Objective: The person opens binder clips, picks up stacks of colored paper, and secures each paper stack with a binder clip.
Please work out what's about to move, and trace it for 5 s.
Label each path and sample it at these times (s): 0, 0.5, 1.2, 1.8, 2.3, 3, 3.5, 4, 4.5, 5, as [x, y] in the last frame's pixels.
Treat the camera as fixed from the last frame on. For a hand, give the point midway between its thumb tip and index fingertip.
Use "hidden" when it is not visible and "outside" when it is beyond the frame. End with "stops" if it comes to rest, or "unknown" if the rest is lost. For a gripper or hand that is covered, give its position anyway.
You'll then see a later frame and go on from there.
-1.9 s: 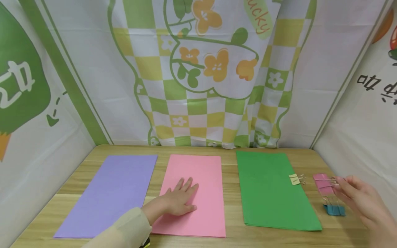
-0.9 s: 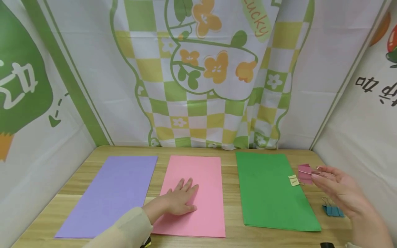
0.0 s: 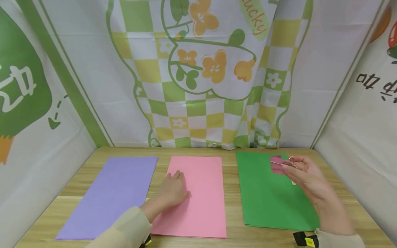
pink binder clip: [277, 165] [269, 163] [267, 164] [267, 164] [272, 162] [270, 163] [269, 161] [267, 161] [267, 157] [258, 158]
pink paper stack: [194, 194] [194, 194] [194, 194] [196, 194] [197, 194] [199, 193] [198, 186] [200, 178] [206, 169] [207, 163]
left hand: [181, 181] [176, 185] [175, 184] [173, 183] unknown
right hand: [280, 162] [272, 159] [269, 161] [270, 161] [274, 159] [269, 162] [270, 162] [268, 157] [267, 153] [258, 154]

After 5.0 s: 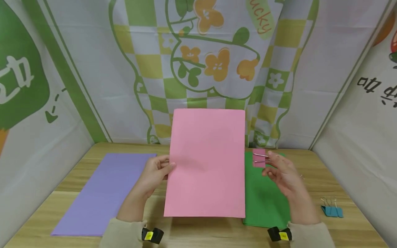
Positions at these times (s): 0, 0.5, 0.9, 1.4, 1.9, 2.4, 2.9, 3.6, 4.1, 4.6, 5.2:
pink binder clip: [259, 158] [257, 158] [256, 159] [255, 158] [252, 159] [251, 159] [252, 159] [249, 160] [245, 163] [238, 162] [232, 163]
pink paper stack: [207, 162] [208, 161] [211, 163] [212, 164] [214, 165] [216, 165] [217, 165] [215, 167] [210, 172] [204, 172] [201, 176]
left hand: [173, 161] [174, 162] [175, 162] [177, 163] [178, 163] [179, 164] [180, 164] [178, 165] [174, 167] [170, 166] [167, 165]
right hand: [259, 155] [258, 155] [257, 155] [257, 155] [254, 155] [253, 154] [253, 154] [249, 157] [246, 161] [238, 161] [232, 160]

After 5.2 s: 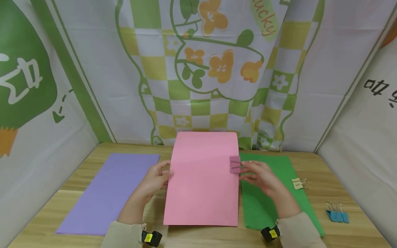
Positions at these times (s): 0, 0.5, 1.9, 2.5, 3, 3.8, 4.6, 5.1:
pink binder clip: [235, 165] [231, 168] [228, 175] stops
pink paper stack: [204, 177] [203, 182] [202, 188] stops
left hand: [170, 166] [170, 170] [172, 173] [171, 174] [167, 176] [167, 175] [162, 170] [155, 179]
right hand: [235, 162] [231, 166] [227, 173] [227, 174] [227, 174] [226, 173] [243, 165] [258, 161]

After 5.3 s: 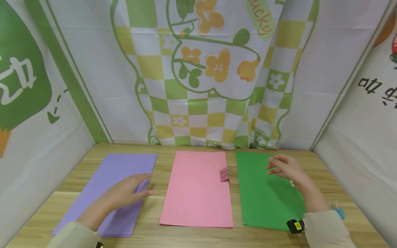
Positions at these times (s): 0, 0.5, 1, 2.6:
left hand: [148, 181] [141, 183] [136, 185] [135, 190]
right hand: [261, 158] [282, 159] [306, 164] [321, 196]

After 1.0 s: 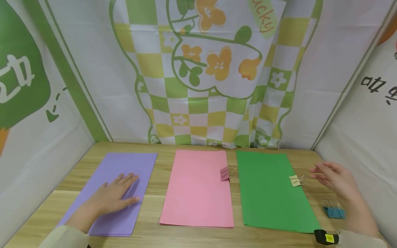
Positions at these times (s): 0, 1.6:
right hand: [308, 163] [322, 196]

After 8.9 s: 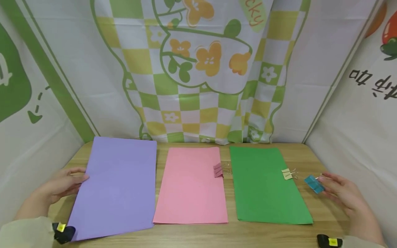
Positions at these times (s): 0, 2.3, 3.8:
blue binder clip: [315, 185] [296, 173] [276, 153]
purple paper stack: [118, 185] [138, 169] [171, 165]
left hand: [87, 173] [104, 159] [136, 156]
right hand: [311, 175] [296, 166] [277, 148]

